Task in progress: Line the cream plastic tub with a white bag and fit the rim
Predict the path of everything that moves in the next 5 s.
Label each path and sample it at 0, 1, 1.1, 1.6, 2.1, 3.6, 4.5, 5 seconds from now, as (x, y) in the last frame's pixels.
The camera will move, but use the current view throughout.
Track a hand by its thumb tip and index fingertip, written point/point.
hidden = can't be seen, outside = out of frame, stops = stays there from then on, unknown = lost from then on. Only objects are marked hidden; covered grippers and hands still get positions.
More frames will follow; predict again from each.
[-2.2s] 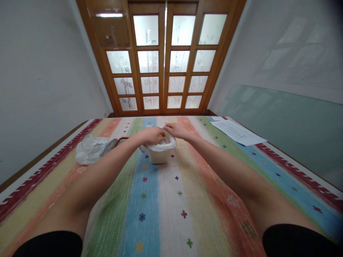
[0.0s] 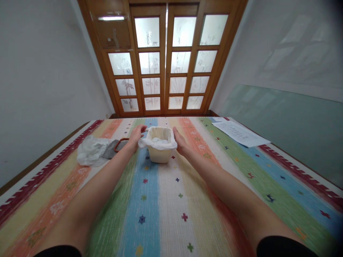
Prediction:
left hand: (145, 126)/(149, 128) (139, 128)/(144, 128) (138, 127)/(143, 126) (156, 147)/(154, 128) (154, 150)/(147, 126) (157, 154)/(146, 129) (157, 150)/(140, 128) (159, 148)/(142, 130)
right hand: (174, 127)/(167, 133) (179, 140)/(177, 138) (172, 141)/(170, 132) (162, 151)/(163, 124) (160, 154)/(166, 126) (163, 154)/(166, 129) (166, 151)/(170, 125) unknown

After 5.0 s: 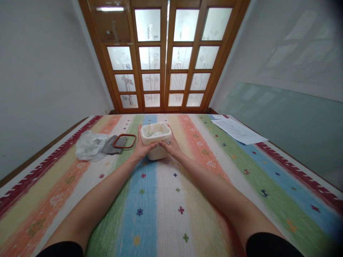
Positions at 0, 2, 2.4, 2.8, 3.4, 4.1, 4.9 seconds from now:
white plastic liner bag: (156, 136) (159, 143) (158, 142) (157, 142) (159, 142) (160, 143) (155, 141)
left hand: (158, 143)/(142, 125) (164, 140)/(166, 143) (164, 143)/(165, 144) (164, 140)/(165, 143) (163, 142)/(163, 140) (162, 133)/(159, 136) (159, 144)/(160, 140)

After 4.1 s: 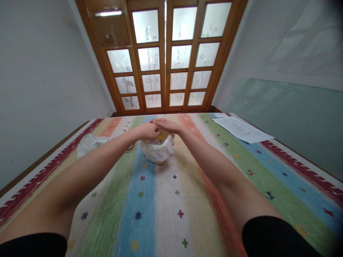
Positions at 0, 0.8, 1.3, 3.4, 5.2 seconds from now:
left hand: (160, 135)/(157, 137) (158, 145)/(159, 141) (159, 138)/(160, 140) (163, 143)/(164, 143) (146, 143)/(143, 127)
right hand: (151, 123)/(148, 125) (151, 119)/(147, 121) (158, 125)/(153, 123) (159, 122)/(154, 123) (147, 141)/(148, 143)

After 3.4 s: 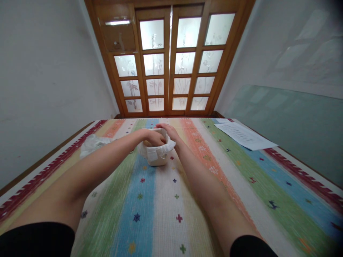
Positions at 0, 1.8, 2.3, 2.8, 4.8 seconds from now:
left hand: (164, 146)/(165, 147) (147, 146)/(145, 130) (156, 156)/(145, 131) (155, 156)/(147, 134) (154, 153)/(145, 132)
right hand: (161, 125)/(156, 127) (149, 144)/(149, 146) (154, 158)/(153, 158) unknown

